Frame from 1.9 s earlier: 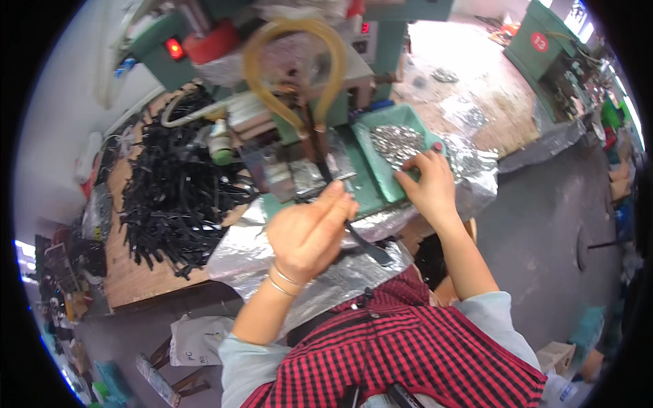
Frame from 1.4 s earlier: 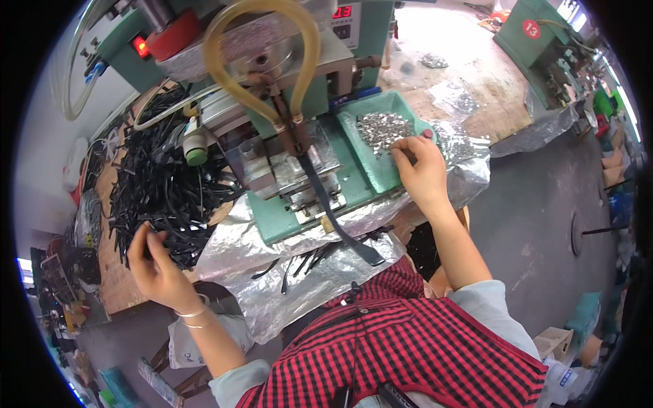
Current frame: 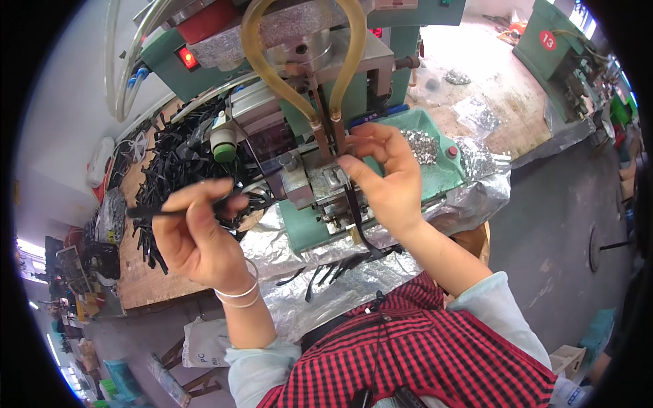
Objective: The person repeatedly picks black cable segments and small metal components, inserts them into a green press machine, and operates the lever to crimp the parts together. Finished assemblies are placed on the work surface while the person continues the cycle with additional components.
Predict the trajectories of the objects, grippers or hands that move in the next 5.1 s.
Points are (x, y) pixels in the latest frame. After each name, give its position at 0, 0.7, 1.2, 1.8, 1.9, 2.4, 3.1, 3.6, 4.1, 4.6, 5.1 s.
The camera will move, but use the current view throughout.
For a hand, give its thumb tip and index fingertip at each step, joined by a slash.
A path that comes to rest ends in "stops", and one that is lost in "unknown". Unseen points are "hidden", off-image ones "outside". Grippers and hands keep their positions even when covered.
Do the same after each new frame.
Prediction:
black plastic eyeglass arm: (186, 211) (362, 221) (367, 221) (367, 221) (367, 221) (367, 221) hidden hidden hidden hidden hidden
black plastic eyeglass arm: hidden hidden hidden hidden (218, 205) (226, 197) (351, 222) (360, 227) stops
left hand: (193, 197)/(197, 201) (371, 227)/(368, 224) (277, 244)/(269, 238) (207, 199)/(203, 204) (230, 194)/(226, 195) (216, 191)/(224, 199) (362, 226)/(358, 221) (363, 220)/(364, 211) (290, 201)/(272, 188) (200, 202)/(203, 197) (227, 199)/(229, 207)
right hand: (343, 162)/(355, 133) (427, 166)/(426, 152) (426, 173)/(428, 165) (415, 167)/(412, 158) (401, 161)/(397, 153) (394, 169)/(389, 160) (359, 174)/(355, 128) (414, 172)/(419, 169) (413, 163)/(419, 162) (419, 172)/(422, 169) (428, 162)/(428, 159)

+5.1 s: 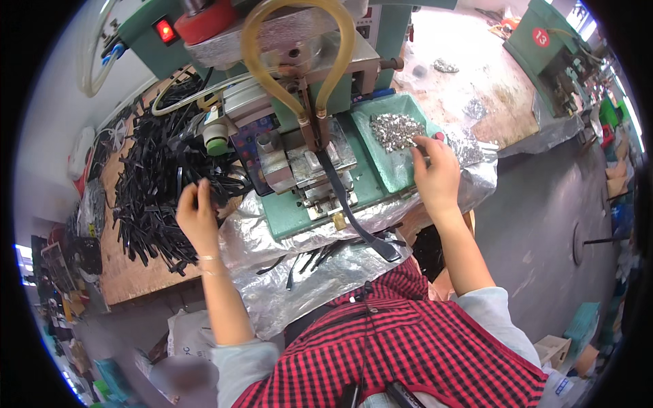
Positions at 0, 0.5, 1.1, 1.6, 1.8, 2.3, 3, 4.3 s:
black plastic eyeglass arm: (190, 181) (187, 159) (154, 220) (187, 183) (293, 219) (332, 219) (348, 206) (348, 206)
left hand: (206, 183)/(208, 191) (198, 144)/(201, 137) (193, 194)/(195, 180) (230, 161)/(221, 157) (307, 197)/(303, 189) (337, 203)/(337, 193) (284, 206)/(263, 190) (182, 162)/(174, 150)
right hand: (416, 148)/(417, 145) (326, 149)/(329, 131) (316, 147)/(330, 104) (333, 156)/(335, 102) (327, 157)/(327, 107) (374, 152)/(358, 122) (404, 154)/(411, 151) (407, 156)/(404, 147)

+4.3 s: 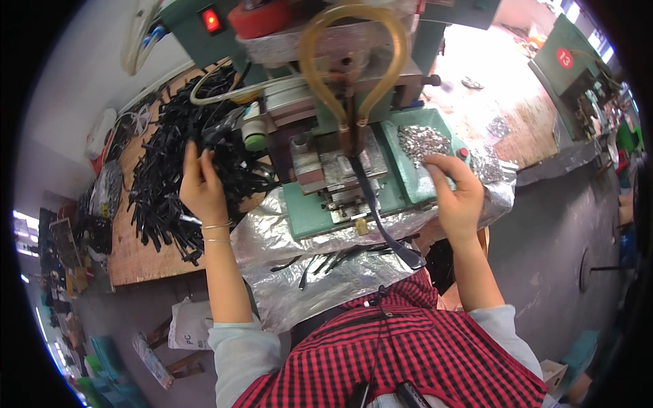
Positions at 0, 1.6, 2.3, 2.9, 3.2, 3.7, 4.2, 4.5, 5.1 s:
black plastic eyeglass arm: (199, 148) (377, 212) (377, 212) (377, 212) (377, 212) hidden hidden hidden hidden
black plastic eyeglass arm: hidden hidden (198, 150) (224, 171) (245, 183) (365, 215) (373, 219) (376, 213) (376, 213)
left hand: (208, 153)/(202, 140) (342, 239)/(346, 227) (197, 155)/(195, 153) (227, 166)/(233, 168) (240, 177)/(247, 177) (377, 218)/(371, 210) (376, 208)/(377, 202) (292, 198)/(251, 171) (227, 158)/(231, 154)
right hand: (432, 168)/(430, 159) (425, 166)/(429, 165) (427, 161)/(427, 155) (428, 171)/(425, 165) (363, 149)/(369, 128) (382, 161)/(384, 112) (420, 169)/(424, 166) (419, 163)/(425, 162) (433, 154)/(433, 146)

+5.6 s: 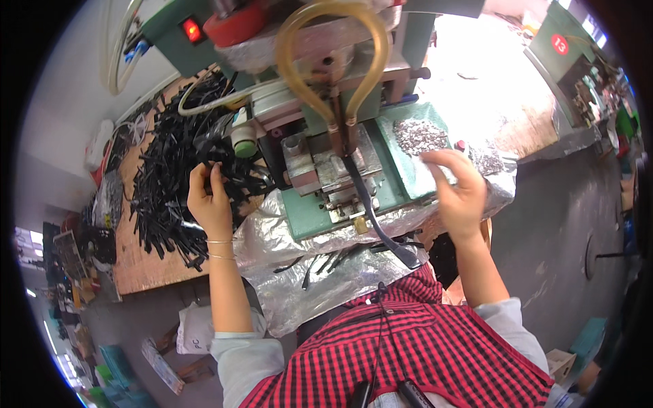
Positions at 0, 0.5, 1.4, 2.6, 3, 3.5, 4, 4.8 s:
black plastic eyeglass arm: (211, 171) (207, 199) (367, 214) (365, 213) (365, 213) hidden hidden hidden
black plastic eyeglass arm: hidden hidden hidden (206, 186) (233, 196) (271, 215) (370, 213) (370, 216)
left hand: (214, 168)/(215, 166) (217, 186)/(216, 187) (373, 218)/(377, 212) (194, 175)/(199, 166) (231, 174)/(232, 179) (265, 228)/(250, 223) (374, 210)/(373, 210) (395, 211)/(392, 194)
right hand: (430, 166)/(425, 156) (355, 148)/(367, 114) (417, 158)/(424, 155) (431, 157)/(427, 149) (378, 149)/(375, 134) (353, 166)/(364, 114) (444, 144)/(439, 128) (427, 151)/(429, 146)

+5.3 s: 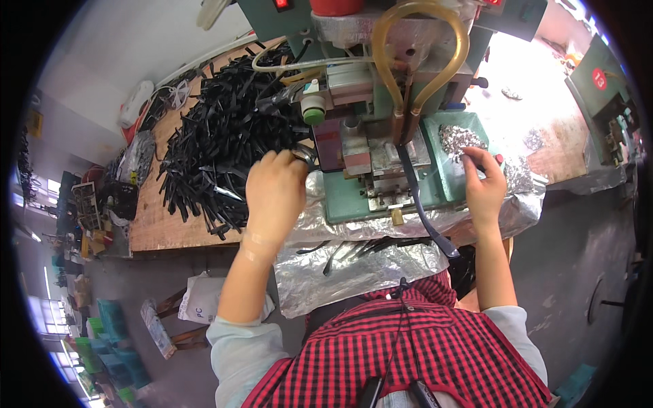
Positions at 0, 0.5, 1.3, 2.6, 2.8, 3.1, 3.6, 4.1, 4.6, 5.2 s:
black plastic eyeglass arm: hidden (261, 135) (401, 213) (420, 203) (420, 203) (420, 203) (420, 203) hidden hidden hidden
black plastic eyeglass arm: hidden hidden hidden hidden hidden hidden (245, 151) (357, 237) (221, 130) (256, 115)
left hand: (301, 180)/(301, 177) (264, 131)/(262, 125) (391, 217)/(410, 208) (338, 168)/(297, 133) (299, 163)/(280, 142) (251, 154)/(260, 145) (248, 145)/(250, 143) (373, 232)/(375, 231) (222, 119)/(228, 101) (283, 106)/(284, 89)
right hand: (466, 159)/(467, 150) (456, 159)/(456, 150) (430, 153)/(428, 125) (468, 159)/(469, 152) (470, 162)/(468, 157) (455, 159)/(462, 159) (458, 158)/(462, 158) (467, 167)/(470, 164) (466, 162)/(469, 161) (460, 161)/(465, 163)

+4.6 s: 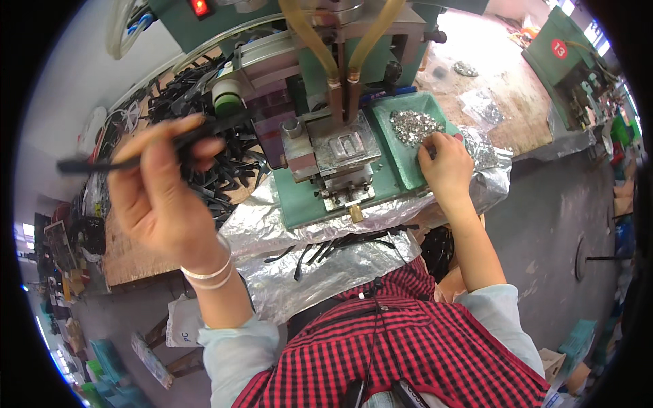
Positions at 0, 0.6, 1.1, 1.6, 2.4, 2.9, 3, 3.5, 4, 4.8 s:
black plastic eyeglass arm: (158, 153) (194, 131) (166, 185) (180, 175) (353, 191) (366, 200) stops
black plastic eyeglass arm: hidden hidden hidden hidden hidden hidden hidden hidden (157, 164) (233, 176)
left hand: (153, 144)/(158, 122) (211, 119)/(212, 100) (170, 178)/(179, 159) (175, 174)/(180, 156) (346, 205)/(355, 193) (359, 194)/(371, 188) (364, 199)/(374, 188) (193, 166)/(195, 157) (151, 150)/(139, 134) (221, 172)/(226, 175)
right hand: (425, 147)/(429, 145) (418, 146)/(424, 148) (429, 144)/(430, 138) (374, 139)/(377, 123) (357, 159)/(347, 100) (421, 167)/(424, 161) (417, 164)/(424, 161) (421, 142)/(418, 135) (411, 140)/(412, 134) (353, 135)/(362, 110)

